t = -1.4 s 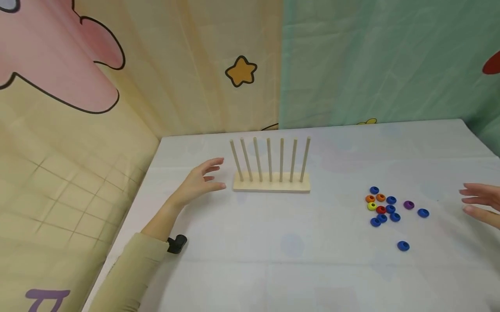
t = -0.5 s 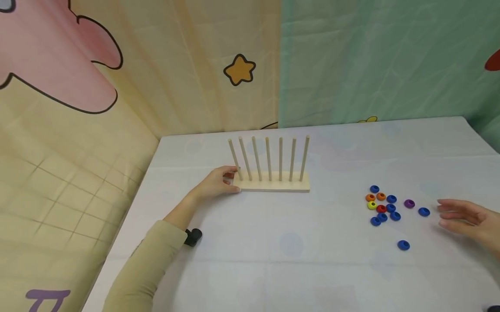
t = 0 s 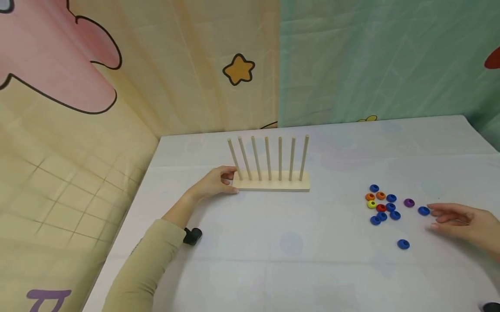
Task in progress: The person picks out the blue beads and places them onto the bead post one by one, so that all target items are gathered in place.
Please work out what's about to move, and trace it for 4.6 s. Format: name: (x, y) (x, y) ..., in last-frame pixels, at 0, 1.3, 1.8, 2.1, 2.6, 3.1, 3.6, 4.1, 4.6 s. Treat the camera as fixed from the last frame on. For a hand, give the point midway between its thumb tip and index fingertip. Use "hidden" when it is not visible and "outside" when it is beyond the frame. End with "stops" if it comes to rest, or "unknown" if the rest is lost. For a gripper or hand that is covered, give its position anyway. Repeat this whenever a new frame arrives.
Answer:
blue bead: (423, 211) (419, 203) (410, 186) (396, 174) (377, 159) (361, 146) (344, 135) (320, 124) (288, 119)
right hand: (428, 217) (419, 204) (407, 186) (395, 175) (377, 160) (362, 147) (343, 137) (318, 125) (286, 120)

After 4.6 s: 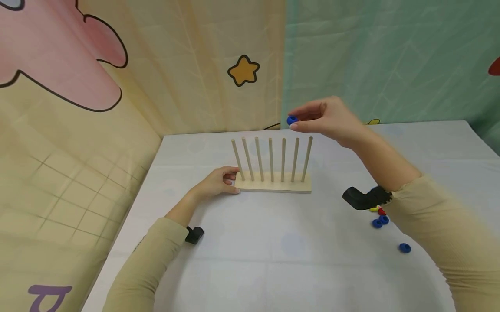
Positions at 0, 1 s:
blue bead: (292, 120) (247, 124)
right hand: (290, 121) (243, 125)

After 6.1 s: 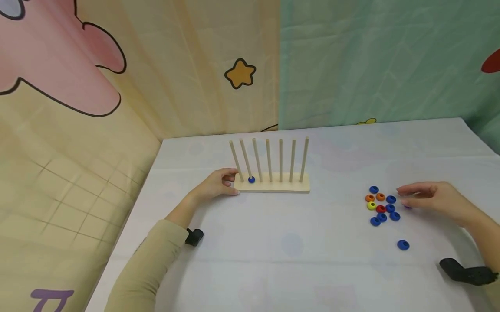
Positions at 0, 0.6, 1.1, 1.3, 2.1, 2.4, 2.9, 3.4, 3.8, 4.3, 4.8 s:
blue bead: (391, 199) (391, 199) (390, 199) (391, 199) (391, 187) (389, 181) (381, 169) (370, 160) (359, 148) (335, 138) (315, 128)
right hand: (400, 196) (393, 198) (392, 200) (391, 200) (391, 187) (389, 181) (381, 169) (370, 160) (359, 149) (333, 139) (313, 128)

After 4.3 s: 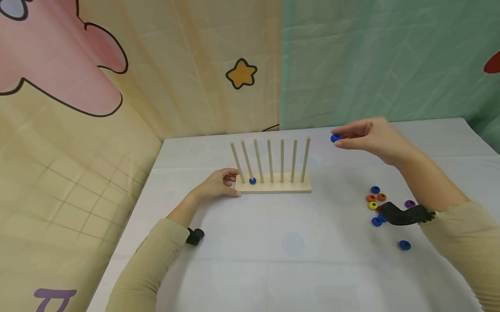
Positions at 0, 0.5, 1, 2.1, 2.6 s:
blue bead: (336, 138) (317, 128) (298, 125) (274, 127) (258, 131)
right hand: (335, 138) (314, 128) (295, 125) (272, 127) (255, 131)

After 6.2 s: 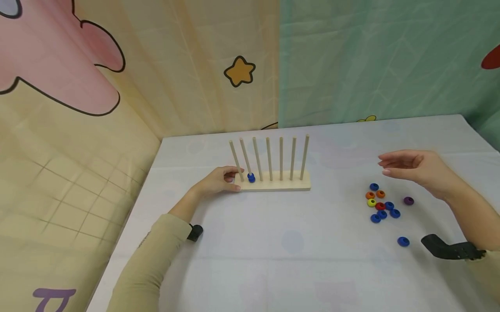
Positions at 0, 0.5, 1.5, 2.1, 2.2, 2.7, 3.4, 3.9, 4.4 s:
blue bead: (374, 186) (374, 186) (374, 186) (373, 186) (373, 186) (373, 184) (371, 175) (367, 169) (359, 157)
right hand: (382, 166) (381, 182) (372, 185) (371, 187) (371, 187) (370, 185) (368, 175) (366, 168) (360, 156)

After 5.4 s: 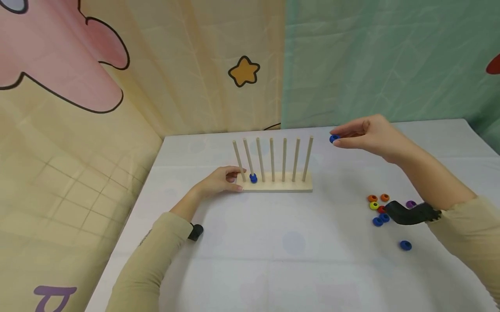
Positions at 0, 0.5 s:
blue bead: (334, 139) (316, 130)
right hand: (334, 138) (314, 130)

